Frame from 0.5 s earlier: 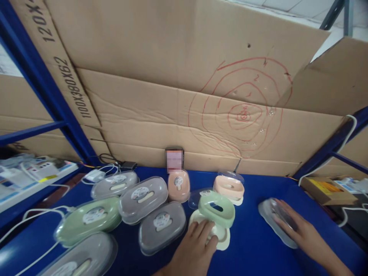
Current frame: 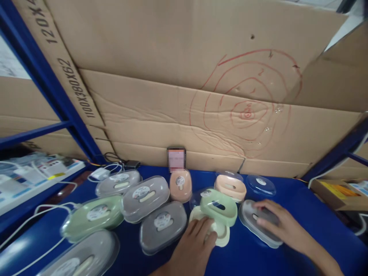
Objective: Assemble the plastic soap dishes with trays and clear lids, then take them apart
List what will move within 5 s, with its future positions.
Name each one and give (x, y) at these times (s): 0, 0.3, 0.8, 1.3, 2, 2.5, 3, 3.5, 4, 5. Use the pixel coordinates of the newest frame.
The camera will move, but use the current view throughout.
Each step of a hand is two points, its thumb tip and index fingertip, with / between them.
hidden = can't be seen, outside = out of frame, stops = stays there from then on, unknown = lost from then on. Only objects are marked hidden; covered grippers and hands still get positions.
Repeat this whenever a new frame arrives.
gray slotted soap tray: (260, 222) (255, 214) (256, 220) (284, 232) stops
clear soap dish lid: (260, 219) (255, 211) (249, 208) (187, 232) hidden hidden hidden hidden hidden hidden
cream soap dish base: (209, 228) (209, 227) (227, 245) stops
gray slotted soap tray: (163, 228) (163, 228) (168, 236) outside (198, 198) (218, 197) stops
clear soap dish lid: (163, 222) (163, 222) (167, 229) (184, 260) (196, 190) (215, 220) (224, 217) stops
cream soap dish base: hidden hidden hidden outside outside (190, 267) (223, 191) (264, 190) stops
gray slotted soap tray: (145, 200) (145, 200) (145, 200) (145, 200) (145, 200) (145, 200) (145, 200) (150, 199) (146, 230) (239, 181)
clear soap dish lid: (143, 194) (143, 194) (143, 194) (143, 194) (143, 194) (143, 194) (143, 194) (149, 190) (139, 190) (207, 182)
left hand: (212, 243)/(215, 240) (216, 244)/(217, 234) (160, 257)/(168, 237) outside/(184, 265) (193, 213)/(199, 202) outside (195, 202)/(197, 186) (156, 194)/(151, 180) (136, 191)/(136, 181) (208, 196)/(211, 182)
right hand: (256, 218)/(252, 208) (250, 224)/(243, 213) (252, 215)/(238, 203) (199, 214)/(187, 211) (203, 228)/(190, 204) (207, 231)/(198, 214) (232, 187)/(228, 184) (219, 183)/(214, 173) (154, 235)/(150, 225) (234, 177)/(231, 175)

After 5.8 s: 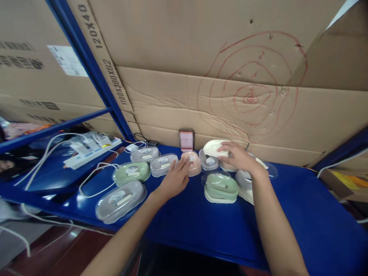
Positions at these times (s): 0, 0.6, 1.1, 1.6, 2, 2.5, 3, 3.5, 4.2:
pink slotted soap tray: (191, 163) (189, 190) (202, 162) (198, 157) (203, 158) (224, 147) stops
clear soap dish lid: (191, 160) (189, 186) (201, 154) hidden hidden hidden hidden hidden hidden
cream soap dish base: hidden hidden hidden hidden (207, 166) (215, 167) stops
gray slotted soap tray: (164, 165) (164, 165) (164, 165) (164, 165) (164, 165) (164, 165) (172, 174) (174, 179) (197, 149)
clear soap dish lid: (163, 162) (163, 162) (163, 162) (163, 162) (163, 162) (163, 162) (173, 169) (167, 162) (177, 180)
left hand: (186, 174)/(194, 164) (183, 203)/(191, 178) (203, 174)/(190, 147) (203, 168)/(189, 145) (210, 176)/(195, 150) (208, 173)/(207, 157) (178, 176)/(175, 164) (164, 159)/(166, 159) (179, 193)/(175, 175)
right hand: (218, 158)/(216, 153) (203, 171)/(197, 166) (205, 163)/(201, 148) (202, 167)/(195, 162) (210, 152)/(206, 156) (213, 155)/(209, 151) (185, 183)/(177, 175) (179, 182)/(173, 177) (197, 157)/(198, 154)

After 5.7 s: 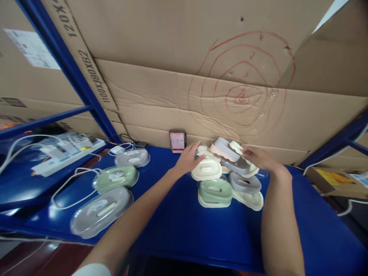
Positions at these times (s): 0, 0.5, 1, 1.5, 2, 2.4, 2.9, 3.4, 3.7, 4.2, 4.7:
clear soap dish lid: (195, 153) (154, 164) stops
cream soap dish base: (240, 150) (248, 157) stops
gray slotted soap tray: (102, 212) (102, 212) (155, 212) (159, 186) (170, 188) (164, 191) (155, 200) (143, 174) stops
clear soap dish lid: (99, 207) (99, 207) (155, 208) (159, 179) (167, 172) (165, 174) (159, 182) hidden hidden hidden hidden
cream soap dish base: hidden hidden hidden hidden hidden (159, 208) (166, 216) (162, 209) (172, 190) (179, 192) (179, 192)
green slotted soap tray: (116, 179) (116, 179) (116, 179) (116, 179) (116, 179) (116, 179) (116, 179) (114, 180) (120, 195) (131, 219) (136, 215)
clear soap dish lid: (117, 175) (117, 175) (117, 175) (117, 175) (117, 175) (117, 175) (117, 175) (115, 176) (120, 192) (136, 212) (162, 169)
left hand: (204, 155)/(201, 142) (153, 189)/(155, 176) (159, 225)/(156, 201) (165, 181)/(163, 174) (166, 176)/(166, 169) (154, 182)/(157, 170) (160, 224)/(157, 210) (128, 197)/(132, 181) (122, 202)/(117, 187) (136, 231)/(122, 198) (139, 228)/(139, 206)
right hand: (242, 154)/(241, 154) (243, 150)/(241, 148) (180, 195)/(172, 177) (171, 197)/(166, 179) (168, 198)/(165, 194) (167, 202)/(163, 200) (168, 187)/(161, 191) (157, 203)/(151, 195) (154, 214)/(143, 202) (142, 227)/(138, 209) (162, 182)/(158, 172)

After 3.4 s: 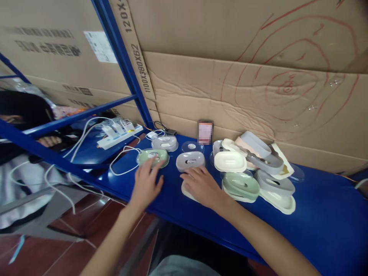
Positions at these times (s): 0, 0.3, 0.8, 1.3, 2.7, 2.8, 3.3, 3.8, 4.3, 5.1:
cream soap dish base: (191, 190) (200, 176) (208, 179) stops
green slotted soap tray: (153, 159) (156, 172) (167, 192) (172, 190) (191, 140) stops
clear soap dish lid: (154, 156) (156, 170) (169, 188) (191, 156) hidden hidden hidden hidden hidden hidden
gray slotted soap tray: (164, 143) (164, 143) (164, 143) (164, 143) (164, 145) (167, 143) (169, 143) (205, 146) (207, 153) (201, 161)
cream soap dish base: hidden hidden hidden hidden (198, 152) (204, 146) (195, 137) stops
cream soap dish base: hidden hidden hidden hidden hidden hidden (168, 152) (207, 151) (209, 150) (209, 156)
left hand: (164, 175)/(166, 162) (158, 178)/(155, 165) (170, 204)/(160, 175) (172, 201)/(172, 184) (176, 153)/(178, 145) (175, 150)/(173, 140) (175, 146)/(170, 136) unknown
right hand: (187, 185)/(182, 177) (183, 194)/(175, 182) (175, 201)/(172, 186) (193, 166)/(189, 158) (200, 164)/(197, 160) (208, 157)/(204, 154) (197, 165)/(193, 148) (211, 150)/(211, 140) (212, 150)/(214, 137) (211, 151)/(210, 142)

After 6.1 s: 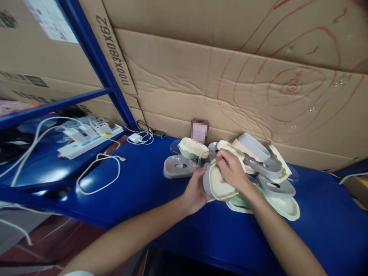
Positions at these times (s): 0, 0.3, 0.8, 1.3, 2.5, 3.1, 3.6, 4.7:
cream soap dish base: (207, 192) (207, 192) (207, 192) (207, 192) (207, 192) (206, 206) (235, 221) (259, 243)
gray slotted soap tray: (209, 182) (209, 181) (213, 149) (213, 147) (163, 140) (161, 141) (164, 143) (164, 143)
clear soap dish lid: hidden hidden (196, 154) (196, 150) (172, 142) (170, 142) (150, 189) (167, 204)
cream soap dish base: (223, 182) (222, 183) (213, 172) (220, 170) (217, 155) (212, 171) (212, 171) (205, 214)
left hand: (205, 165)/(219, 165) (206, 167)/(218, 166) (204, 160)/(204, 146) (198, 159)/(203, 145) (184, 152)/(174, 136) (178, 147)/(167, 134) (156, 198)/(149, 174) (197, 240)/(204, 236)
right hand: (218, 157)/(220, 164) (221, 155)/(225, 165) (222, 146)/(220, 162) (230, 144)/(226, 157) (212, 166)/(205, 157) (203, 228)/(196, 217) (244, 233)/(234, 223) (252, 265)/(238, 244)

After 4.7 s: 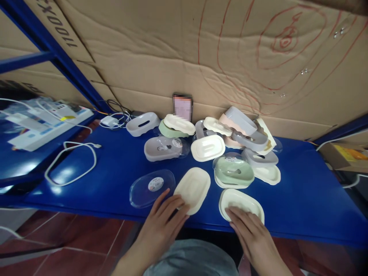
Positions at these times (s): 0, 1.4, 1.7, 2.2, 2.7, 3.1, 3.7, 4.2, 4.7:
cream soap dish base: (241, 207) (221, 192) (221, 190) (222, 190) (220, 191) (218, 196) (206, 203) (184, 205) (185, 204)
clear soap dish lid: (152, 188) (152, 188) (152, 188) (152, 188) (152, 188) (152, 188) (152, 188) (161, 200) (189, 199)
cream soap dish base: (192, 190) (188, 177) (188, 177) (188, 177) (188, 177) (193, 183) (190, 173) (185, 169) (185, 169)
left hand: (184, 213)/(191, 209) (185, 194)/(187, 198) (185, 195)/(185, 197) (184, 194)/(183, 202) (190, 202)/(191, 191) (182, 208)/(186, 199) (175, 191)/(181, 181) (161, 211)/(162, 192) (181, 216)/(190, 200)
right hand: (235, 224)/(223, 211) (215, 206)/(207, 196) (215, 206)/(207, 196) (214, 207)/(207, 195) (226, 205)/(222, 195) (218, 208)/(221, 189) (220, 221)/(210, 208) (202, 217)/(197, 194) (205, 218)/(198, 199)

